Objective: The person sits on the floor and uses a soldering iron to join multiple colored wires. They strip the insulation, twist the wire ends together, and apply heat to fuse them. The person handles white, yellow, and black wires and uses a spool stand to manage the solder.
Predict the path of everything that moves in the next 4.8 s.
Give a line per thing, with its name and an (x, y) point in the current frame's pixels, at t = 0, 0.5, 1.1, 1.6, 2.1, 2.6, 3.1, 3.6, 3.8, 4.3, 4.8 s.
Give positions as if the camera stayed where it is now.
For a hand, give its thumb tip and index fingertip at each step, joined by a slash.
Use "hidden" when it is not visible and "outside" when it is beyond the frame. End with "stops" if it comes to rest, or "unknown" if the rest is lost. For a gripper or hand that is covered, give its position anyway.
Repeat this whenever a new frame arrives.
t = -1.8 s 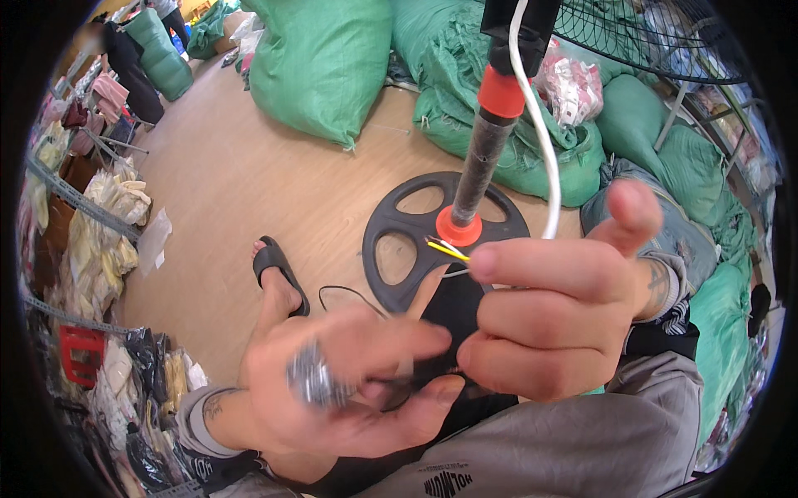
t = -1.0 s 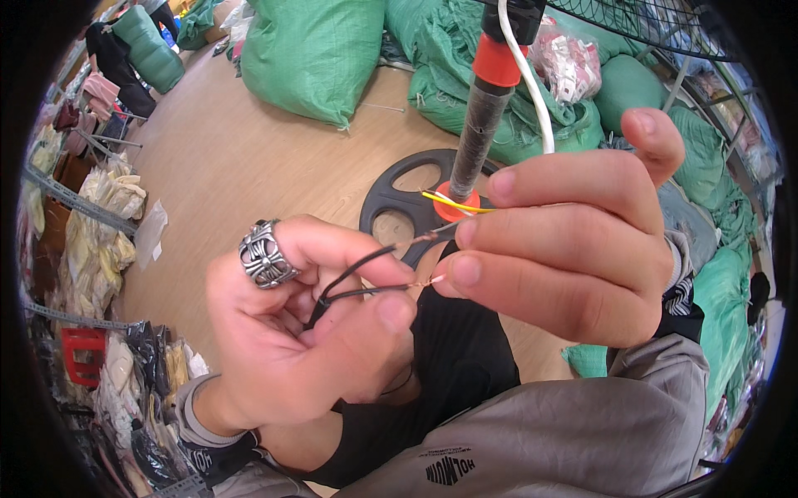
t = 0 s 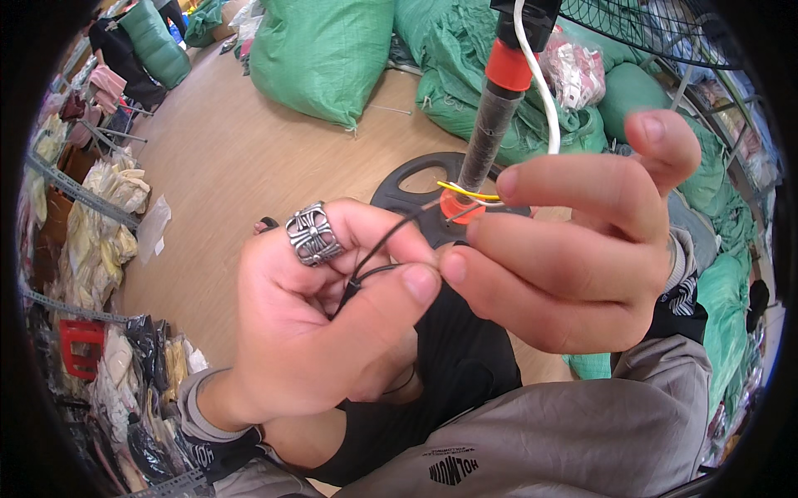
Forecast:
black two-core cord: (353, 284) (392, 286) (344, 252) (382, 280) (334, 271) (422, 344) (333, 246) (351, 254) (331, 242) (350, 259) (342, 227)
white cable with colored wires: (552, 143) (524, 57) (543, 177) (511, 33) (545, 126) (511, 61) (527, 98) (508, 38) (525, 79) (507, 40) (516, 37)
left hand: (422, 275)/(408, 263) (421, 273)/(410, 251) (412, 251)/(402, 250) (391, 243)/(393, 244) (413, 291)/(378, 294) (383, 252)/(405, 245) (393, 250)/(381, 228) (393, 237)/(389, 220) (388, 239)/(377, 224) (387, 247)/(389, 217) (361, 246)/(360, 222)
right hand: (466, 262)/(457, 261) (460, 246)/(467, 244) (444, 229)/(448, 240) (451, 232)/(462, 225) (421, 283)/(422, 268) (458, 250)/(455, 248) (435, 234)/(451, 228) (453, 220)/(458, 215) (428, 227)/(454, 216) (457, 227)/(459, 224) (477, 202)/(474, 190)

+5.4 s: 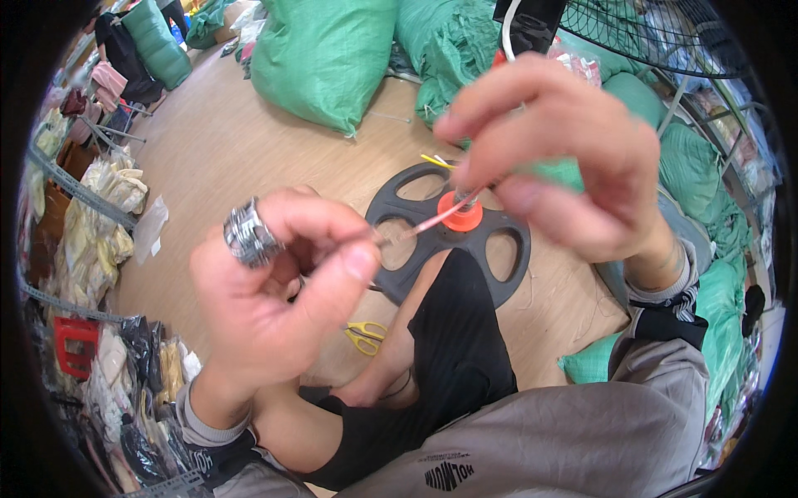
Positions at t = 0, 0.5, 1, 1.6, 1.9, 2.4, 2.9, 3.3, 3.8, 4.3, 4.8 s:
black two-core cord: (364, 237) (474, 287) (396, 253) (398, 136) (381, 123) (338, 204) (345, 194) (313, 250) (306, 251) (363, 242) (348, 247)
white cable with colored wires: (509, 50) (513, 62) (510, 34) (497, 29) (556, 150) (546, 145) (538, 134) (547, 127) (513, 119) (526, 123) (508, 139)
left hand: (369, 257)/(366, 233) (431, 295)/(451, 264) (366, 231)/(365, 197) (441, 221)/(442, 174) (426, 207)/(428, 176) (395, 193)/(407, 169) (391, 172)/(398, 148) (381, 151)/(399, 142) (371, 172)/(404, 159) (418, 201)/(411, 160) (425, 204)/(425, 170)
right hand: (495, 176)/(472, 162) (476, 201)/(490, 190) (520, 155)/(488, 150) (522, 205)/(516, 185) (515, 199)/(515, 179) (509, 202)/(507, 183) (520, 211)/(495, 156) (518, 205)/(510, 144) (518, 126)/(496, 130) (539, 94)/(499, 111) (476, 173)/(479, 133)

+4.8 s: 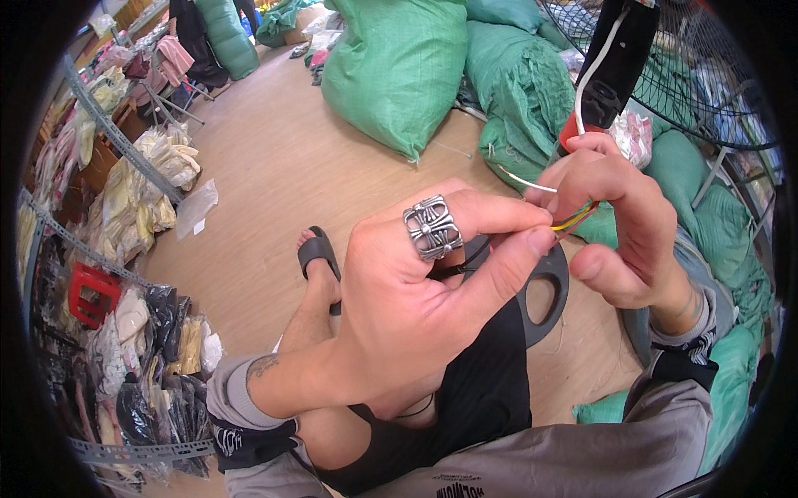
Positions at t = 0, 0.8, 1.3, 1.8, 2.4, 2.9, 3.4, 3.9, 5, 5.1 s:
black two-core cord: (459, 268) (480, 284) (514, 279) (526, 227) (479, 260) (544, 221) (476, 274) (489, 277) (506, 264) (506, 265)
white cable with colored wires: (591, 205) (600, 143) (604, 146) (600, 151) (604, 203) (594, 138) (592, 232) (583, 239) (611, 149) (611, 150)
left hand: (524, 244)/(530, 218) (512, 265)/(530, 244) (536, 293)/(548, 259) (541, 296)/(552, 267) (518, 274)/(518, 244) (540, 292)/(555, 255) (513, 279)/(509, 260) (473, 240)/(480, 240) (502, 276)/(484, 255) (504, 278)/(487, 255)
right hand: (562, 226)/(570, 197) (587, 254)/(599, 230) (576, 293)/(599, 261) (571, 297)/(590, 263) (569, 280)/(585, 258) (574, 296)/(586, 270) (551, 272)/(560, 258) (547, 260)/(556, 249) (538, 267)/(541, 232) (539, 268)/(541, 232)

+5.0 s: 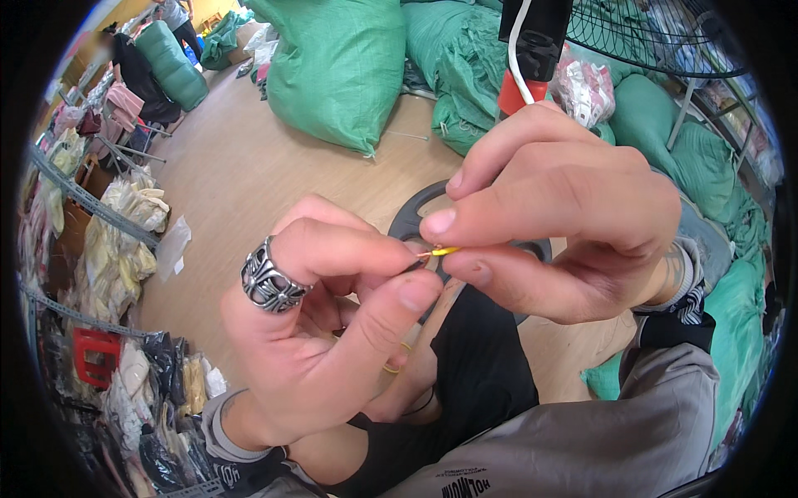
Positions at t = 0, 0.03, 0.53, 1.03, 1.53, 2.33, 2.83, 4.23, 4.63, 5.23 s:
black two-core cord: (413, 265) (413, 266) (433, 260) (450, 262) (390, 299) (385, 292) (381, 296) (398, 290) (369, 252) (370, 269)
white cable with colored wires: (526, 95) (526, 97) (499, 93) (490, 98) (501, 97) (510, 107) (507, 102) (494, 234) (545, 153) (515, 204)
left hand: (411, 280)/(383, 260) (414, 282)/(387, 259) (442, 286)/(415, 235) (444, 290)/(418, 245) (442, 288)/(426, 245) (435, 281)/(424, 260) (434, 276)/(424, 259) (414, 271)/(416, 259) (418, 263)/(405, 261) (401, 253)/(434, 249)
right hand: (461, 259)/(443, 221) (463, 260)/(444, 220) (486, 267)/(454, 210) (487, 273)/(469, 226) (488, 259)/(487, 237) (482, 265)/(479, 251) (487, 254)/(484, 252) (459, 264)/(473, 255) (462, 258)/(472, 251) (474, 245)/(471, 232)

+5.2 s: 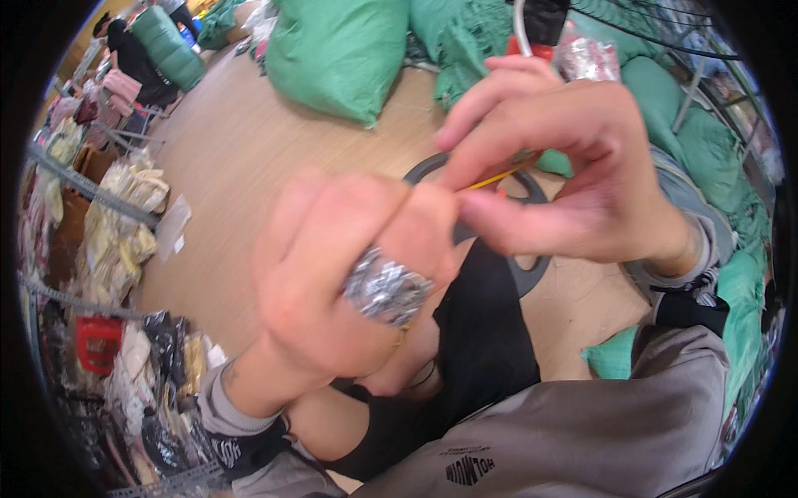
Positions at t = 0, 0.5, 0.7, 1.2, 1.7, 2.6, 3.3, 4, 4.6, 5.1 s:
black two-core cord: (367, 229) (368, 245) (369, 251) (384, 245) (398, 240) hidden hidden hidden (380, 253) (412, 232)
white cable with colored wires: (524, 162) (544, 101) (524, 31) (523, 26) (516, 23) (510, 186) (543, 157) (530, 95) (522, 46) (542, 167)
left hand: (401, 214)/(437, 206) (445, 238)/(449, 231) (429, 219)/(436, 169) (435, 208)/(434, 190) (433, 217)/(432, 199) (429, 213)/(446, 205) (412, 227)/(450, 209) (455, 238)/(447, 226) (433, 214)/(432, 187) (426, 220)/(442, 210)
right hand: (480, 205)/(477, 191) (475, 225)/(484, 231) (487, 174)/(484, 182) (488, 181)/(490, 179) (480, 210)/(488, 201) (492, 194)/(495, 199) (496, 216)/(504, 204) (466, 219)/(488, 236) (485, 183)/(493, 188) (494, 203)/(499, 197)

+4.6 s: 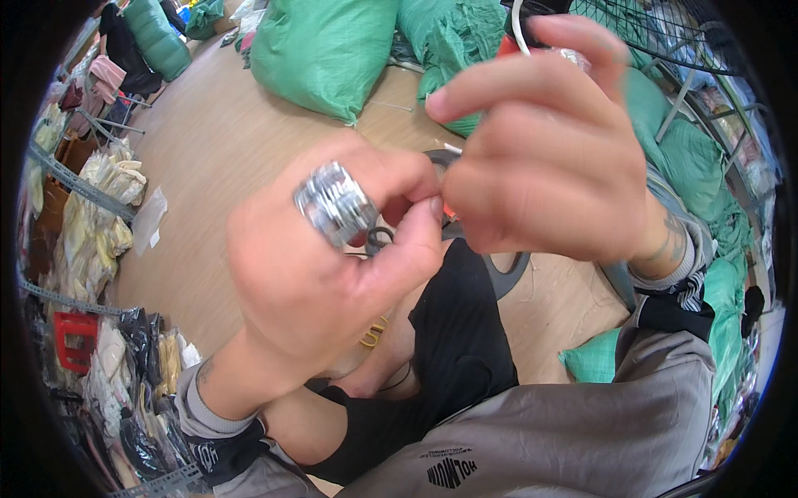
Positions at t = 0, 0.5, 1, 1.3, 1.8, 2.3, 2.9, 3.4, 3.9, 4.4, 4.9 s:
black two-core cord: (362, 253) (396, 232) (429, 212) (442, 217) (433, 222) (396, 229) (457, 235) (417, 228) (420, 224) (437, 244) (385, 249)
white cable with colored wires: (522, 45) (533, 169) (522, 33) (530, 38) (528, 38) (532, 170) (535, 156) (518, 58) (527, 51) (534, 53) (538, 153)
left hand: (418, 213)/(419, 185) (410, 219)/(429, 209) (426, 232)/(419, 205) (421, 233)/(412, 215) (423, 236)/(405, 218) (410, 215)/(420, 197) (406, 194)/(430, 177) (410, 193)/(414, 184) (414, 252)/(395, 214) (419, 269)/(415, 238) (388, 223)/(440, 197)
right hand: (474, 183)/(483, 188) (482, 204)/(489, 197) (481, 194)/(487, 181) (500, 178)/(495, 170) (497, 179)/(491, 170) (484, 204)/(482, 182) (471, 194)/(477, 184) (457, 184)/(465, 173) (472, 200)/(467, 189) (457, 230)/(471, 211) (467, 207)/(476, 196)

